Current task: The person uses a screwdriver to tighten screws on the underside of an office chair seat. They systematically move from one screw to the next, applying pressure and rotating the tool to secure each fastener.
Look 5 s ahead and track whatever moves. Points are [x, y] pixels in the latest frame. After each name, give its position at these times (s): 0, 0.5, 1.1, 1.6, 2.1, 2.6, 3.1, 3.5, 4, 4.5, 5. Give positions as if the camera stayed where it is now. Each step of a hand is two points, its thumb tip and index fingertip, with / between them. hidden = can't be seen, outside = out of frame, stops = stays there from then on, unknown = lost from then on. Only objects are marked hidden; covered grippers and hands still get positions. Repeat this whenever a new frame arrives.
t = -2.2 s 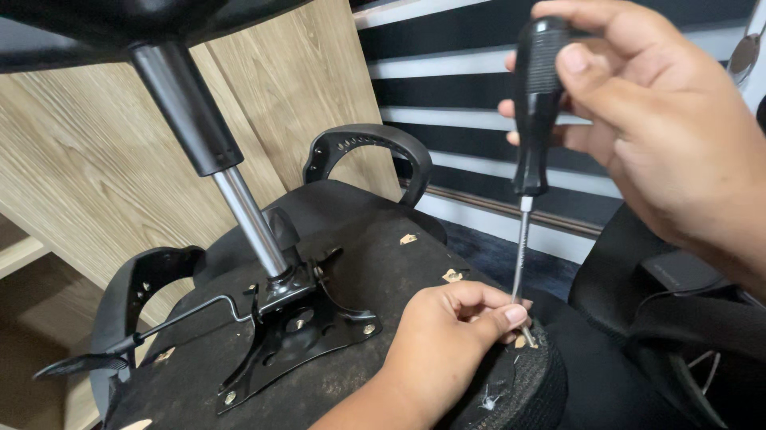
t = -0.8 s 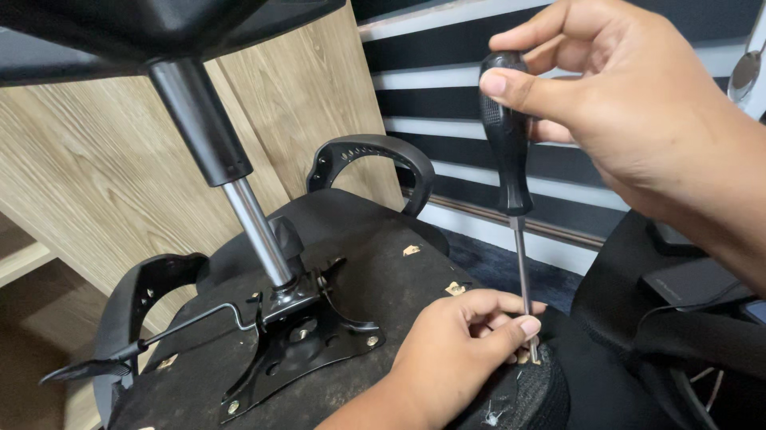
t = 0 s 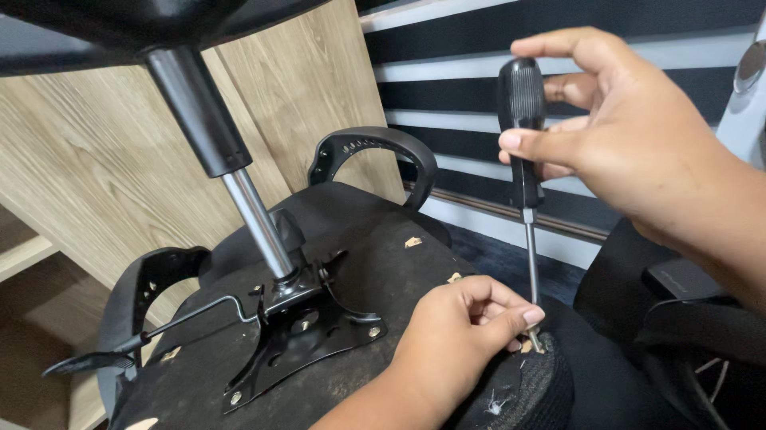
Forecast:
black-handled screwdriver: [527, 189] [518, 173] [518, 184] [514, 178] [501, 183] [501, 220] [513, 179] [523, 174] [521, 172] [514, 178] [504, 183]
right hand: [509, 140]/[520, 51] [509, 122]/[525, 17] [500, 138]/[488, 38] [506, 129]/[513, 24] [506, 94]/[479, 43] [466, 152]/[454, 99] [510, 131]/[508, 25] [511, 132]/[511, 20] [510, 125]/[518, 14] [503, 134]/[502, 24] [508, 86]/[479, 41]

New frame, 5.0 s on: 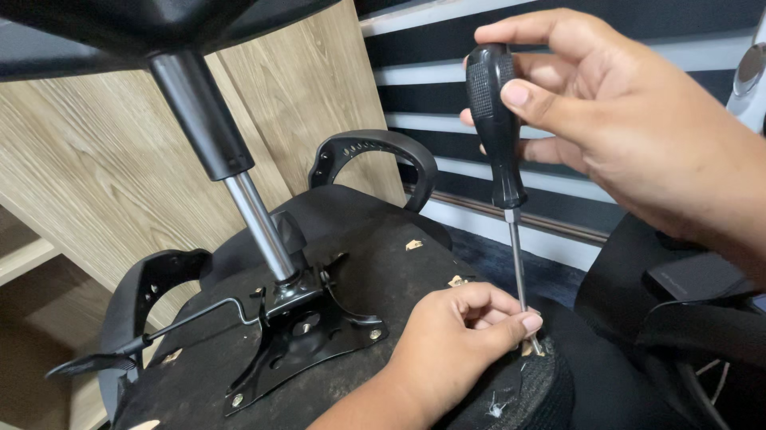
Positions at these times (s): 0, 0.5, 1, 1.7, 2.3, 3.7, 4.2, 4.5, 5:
black-handled screwdriver: [506, 185] [516, 185] [521, 182] [536, 181] [521, 182] [507, 186] [512, 186] [528, 187] [517, 192]
left hand: [532, 325]/[527, 329] [538, 330]/[541, 320] [545, 332]/[536, 329] [549, 332]/[544, 324] [548, 331]/[542, 326] [527, 312]/[544, 317] [520, 316]/[544, 303] [522, 330]/[544, 302] [515, 344]/[543, 301]
right hand: [511, 89]/[482, 45] [479, 116]/[488, 46] [500, 98]/[495, 40] [515, 85]/[529, 32] [511, 90]/[502, 38] [520, 52]/[478, 44] [521, 50]/[481, 41] [506, 80]/[504, 40] [504, 77]/[487, 44]

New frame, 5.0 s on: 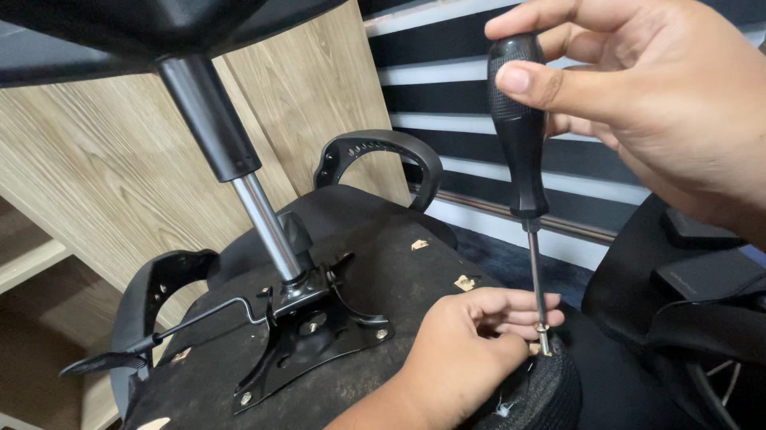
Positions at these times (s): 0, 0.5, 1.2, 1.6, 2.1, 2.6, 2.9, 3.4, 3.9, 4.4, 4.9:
black-handled screwdriver: [527, 191] [513, 193] [502, 187] [493, 189] [503, 186] [498, 189] [494, 187] [497, 189] [493, 198] [500, 194] [489, 198]
left hand: [524, 344]/[553, 301] [535, 343]/[554, 303] [543, 338]/[550, 306] [550, 345]/[557, 315] [547, 331]/[553, 318] [555, 322]/[546, 315] [551, 319]/[541, 315] [499, 232]/[473, 203] [512, 153]/[472, 161] [519, 137]/[476, 134] [499, 151]/[460, 134]
right hand: [513, 76]/[496, 43] [519, 71]/[473, 45] [496, 69]/[452, 45] [466, 81]/[442, 43] [459, 90]/[459, 40] [453, 79]/[443, 50] [478, 56]/[439, 50] [451, 87]/[441, 51] [440, 116]/[425, 73] [465, 70]/[441, 34] [470, 64]/[429, 58]

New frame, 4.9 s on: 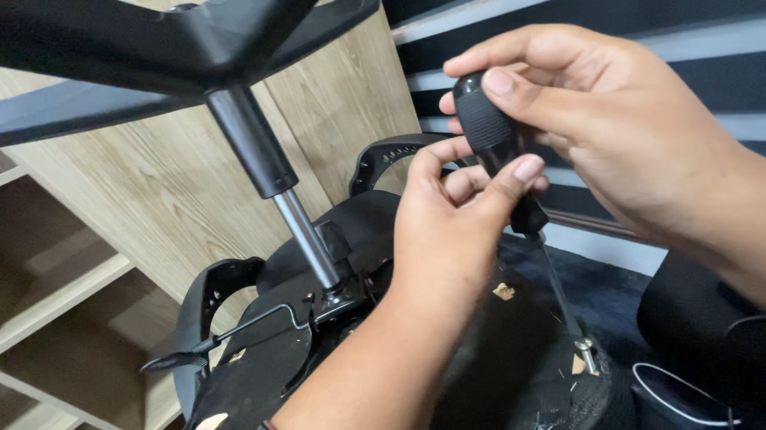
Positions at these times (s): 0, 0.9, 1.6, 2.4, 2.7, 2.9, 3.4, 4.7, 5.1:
black-handled screwdriver: [522, 208] [522, 204] [519, 204] [532, 198] [539, 186] [548, 183] [547, 179] [547, 209] [548, 207]
black office chair with worn seat and no armrests: [342, 311] [342, 311] [342, 311] [342, 311] [342, 311] [342, 311] [347, 308] [365, 295] [367, 304]
left hand: [530, 161]/[490, 144] [536, 173]/[500, 168] [524, 172]/[501, 161] [553, 224]/[519, 188] [539, 369]/[496, 310] [552, 378]/[507, 315] [635, 414]/[590, 323] [548, 379]/[549, 362] [568, 379]/[570, 355]
right hand: [496, 81]/[456, 77] [471, 120]/[451, 70] [490, 113]/[466, 67] [500, 122]/[473, 63] [512, 130]/[511, 27] [517, 126]/[540, 24] [513, 121]/[521, 85] [553, 118]/[518, 144] [553, 112]/[524, 134]

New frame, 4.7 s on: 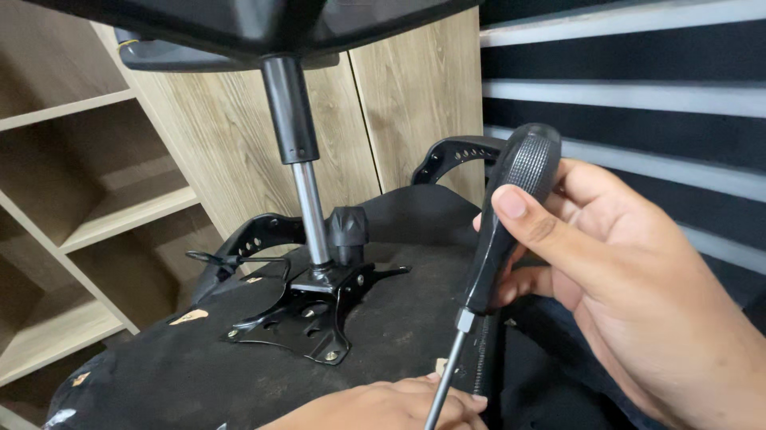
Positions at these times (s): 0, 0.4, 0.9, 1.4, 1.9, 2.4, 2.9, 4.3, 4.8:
black-handled screwdriver: [483, 281] [496, 279] [513, 264] [558, 260] [508, 317] [534, 293] [533, 322] [466, 319] [461, 324]
long silver screw: [461, 423] [461, 423] [461, 423] [461, 423] [461, 423] [461, 423] [461, 423] outside outside
black office chair with worn seat and no armrests: [321, 290] [291, 307] [287, 307] [254, 330] [240, 377] [256, 370] [295, 332] [277, 347] [277, 347]
left hand: outside outside outside/[350, 421] outside outside outside outside outside outside
right hand: [514, 194]/[487, 206] [521, 188]/[505, 198] [545, 169]/[527, 185] [589, 168]/[575, 196] [522, 289]/[572, 249] [569, 258]/[635, 219] [581, 262]/[624, 225] [465, 244]/[483, 210] [461, 250]/[467, 215]

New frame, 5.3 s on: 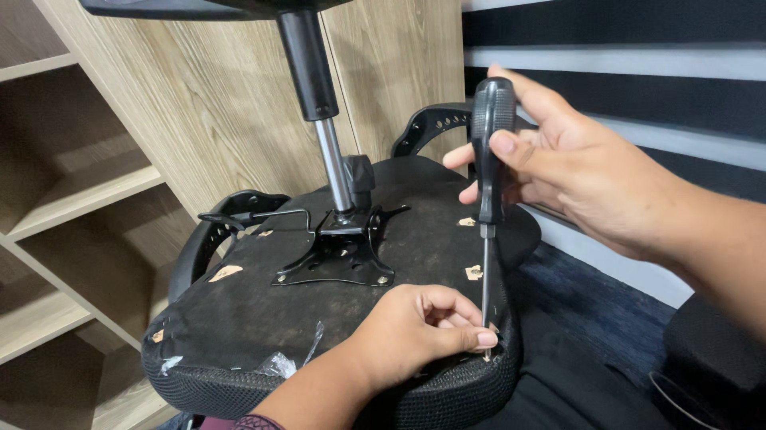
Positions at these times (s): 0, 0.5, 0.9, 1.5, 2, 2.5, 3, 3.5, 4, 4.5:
left hand: [486, 341]/[482, 333] [497, 338]/[497, 334] [499, 343]/[496, 335] [498, 334]/[507, 332] [486, 318]/[501, 318] [491, 331]/[502, 321] [493, 324]/[501, 325] [498, 337]/[493, 333] [494, 337]/[496, 334] [494, 332]/[498, 327]
right hand: [502, 137]/[492, 80] [509, 124]/[479, 77] [479, 127]/[488, 83] [490, 98]/[471, 78] [505, 93]/[480, 64] [514, 90]/[491, 66] [504, 101]/[492, 69] [528, 77]/[498, 78] [522, 68]/[510, 86] [545, 57]/[510, 78]

